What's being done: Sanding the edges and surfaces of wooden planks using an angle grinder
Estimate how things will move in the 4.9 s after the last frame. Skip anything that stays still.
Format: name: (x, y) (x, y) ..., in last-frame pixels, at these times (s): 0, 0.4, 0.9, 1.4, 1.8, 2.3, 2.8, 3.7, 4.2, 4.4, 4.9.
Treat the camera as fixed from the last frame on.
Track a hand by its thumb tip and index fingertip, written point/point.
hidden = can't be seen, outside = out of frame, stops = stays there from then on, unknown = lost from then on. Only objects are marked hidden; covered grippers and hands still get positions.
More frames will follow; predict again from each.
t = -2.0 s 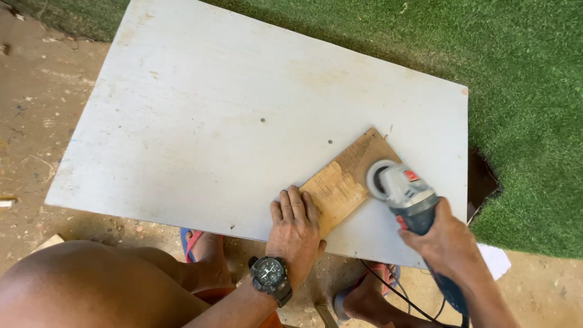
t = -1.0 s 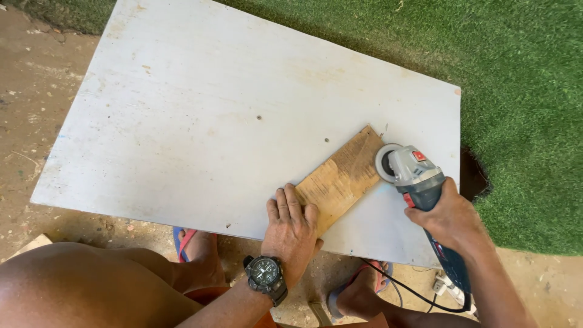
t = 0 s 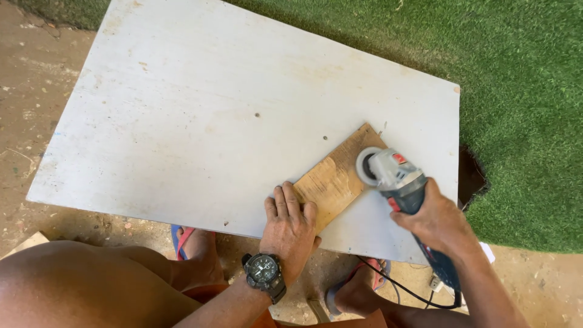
blue and silver angle grinder: (408, 198) (429, 184) (422, 176) (412, 199) (417, 199) (430, 192) (445, 184) (433, 183) (422, 177) (425, 185) (424, 201)
left hand: (317, 240)/(302, 208) (317, 239)/(302, 205) (314, 236)/(301, 204) (313, 234)/(301, 203) (313, 234)/(300, 202) (311, 233)/(299, 197) (309, 234)/(298, 200) (310, 232)/(300, 199) (310, 232)/(299, 196) (311, 233)/(299, 194) (311, 233)/(298, 199)
right hand: (390, 217)/(414, 188) (408, 199)/(436, 179) (404, 195)/(428, 166) (393, 220)/(415, 188) (397, 218)/(422, 180) (409, 212)/(435, 179) (424, 201)/(448, 184) (414, 199)/(441, 173) (403, 197)/(425, 166) (406, 204)/(432, 174) (405, 217)/(432, 194)

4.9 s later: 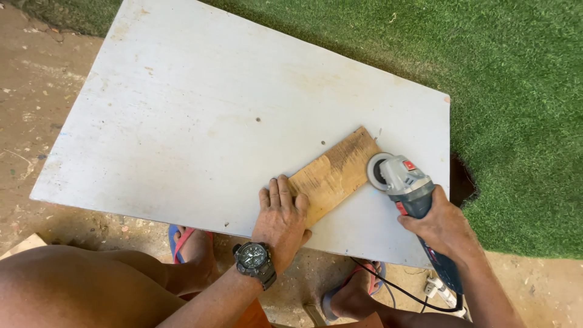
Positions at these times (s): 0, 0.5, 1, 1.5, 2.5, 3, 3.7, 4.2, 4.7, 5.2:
blue and silver angle grinder: (417, 204) (407, 211) (401, 199) (409, 172) (367, 183) (376, 174) (372, 173) (403, 152) (404, 152) (382, 166)
right hand: (399, 219)/(425, 197) (389, 228)/(408, 205) (386, 218)/(408, 191) (391, 190)/(417, 164) (353, 201)/(375, 176) (362, 194)/(384, 168) (358, 193)/(378, 166) (386, 173)/(407, 144) (388, 170)/(409, 147) (368, 187)/(385, 157)

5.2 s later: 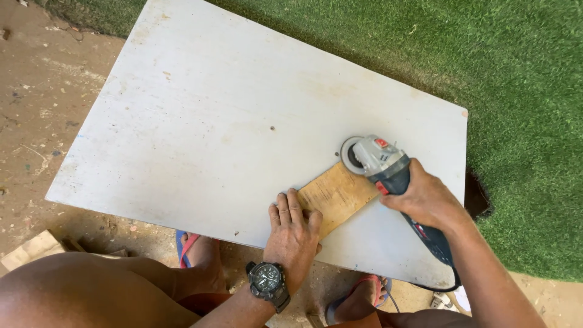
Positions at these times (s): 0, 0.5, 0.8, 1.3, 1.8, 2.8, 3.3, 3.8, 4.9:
blue and silver angle grinder: (396, 181) (406, 192) (421, 188) (407, 186) (440, 176) (389, 202) (393, 196) (422, 172) (410, 229)
right hand: (381, 202)/(399, 171) (388, 214)/(410, 182) (402, 208)/(425, 176) (391, 204)/(414, 183) (418, 191)/(449, 167) (372, 222)/(392, 191) (375, 219)/(395, 181) (403, 189)/(426, 164) (391, 248)/(414, 224)

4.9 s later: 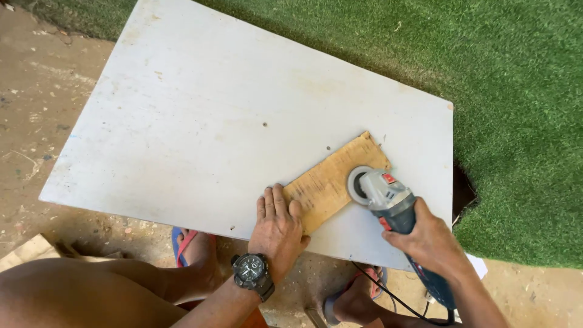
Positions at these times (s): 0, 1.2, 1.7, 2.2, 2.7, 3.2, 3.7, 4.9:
blue and silver angle grinder: (401, 219) (427, 197) (384, 200) (366, 194) (386, 178) (377, 196) (362, 209) (412, 160)
left hand: (305, 238)/(291, 211) (304, 237)/(289, 208) (306, 237)/(289, 208) (306, 239)/(289, 201) (308, 241)/(287, 202) (307, 241)/(284, 201) (306, 238)/(280, 209) (303, 236)/(284, 207)
right hand: (383, 238)/(404, 214) (408, 212)/(432, 191) (367, 220)/(385, 190) (353, 213)/(376, 186) (370, 201)/(390, 169) (361, 218)/(380, 176) (347, 235)/(368, 194) (395, 177)/(418, 159)

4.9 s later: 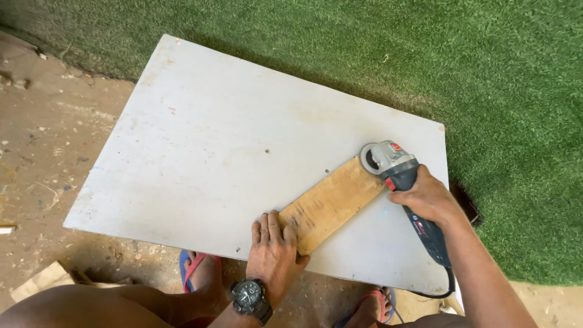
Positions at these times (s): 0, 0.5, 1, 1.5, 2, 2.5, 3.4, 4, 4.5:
short wooden plank: (330, 206) (331, 215) (310, 190) (358, 208) (365, 205) (373, 204) (379, 201) (374, 202) (369, 204)
blue and silver angle grinder: (405, 180) (477, 235) (448, 263) (430, 279) (417, 283) (414, 293) (394, 303) (404, 302) (427, 275)
left hand: (306, 258)/(286, 229) (289, 244)/(291, 235) (272, 215)/(263, 197) (326, 226)/(331, 207) (328, 227)/(344, 203) (332, 228)/(349, 205) (329, 229)/(352, 206) (321, 224)/(345, 204) (322, 227)/(346, 204)
right hand: (390, 197)/(411, 179) (460, 230)/(471, 209) (431, 260)/(436, 252) (408, 289)/(415, 250) (396, 291)/(414, 257) (391, 301)/(409, 270) (376, 317)/(401, 282) (384, 313)/(400, 274) (405, 283)/(424, 252)

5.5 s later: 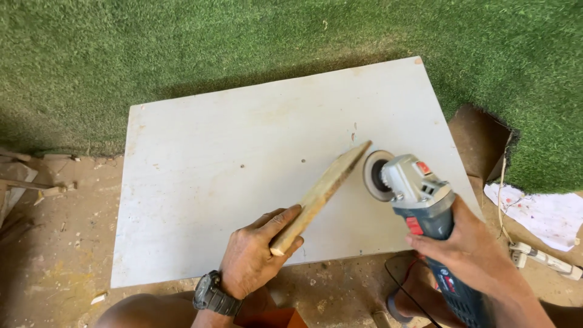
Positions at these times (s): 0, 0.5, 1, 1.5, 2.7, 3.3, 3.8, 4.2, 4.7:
blue and silver angle grinder: (431, 222) (401, 251) (416, 213) (403, 238) (427, 195) (413, 213) (416, 208) (403, 230) (427, 194)
left hand: (299, 241)/(297, 207) (278, 238)/(301, 205) (274, 244)/(302, 209) (268, 247)/(298, 209) (263, 249)/(295, 210) (273, 243)/(295, 210) stops
right hand: (405, 242)/(424, 198) (383, 270)/(397, 235) (394, 229)/(411, 191) (381, 258)/(395, 225) (407, 210)/(423, 172) (390, 235)/(405, 188) (392, 229)/(411, 189) (381, 253)/(396, 215) (406, 209)/(416, 176)

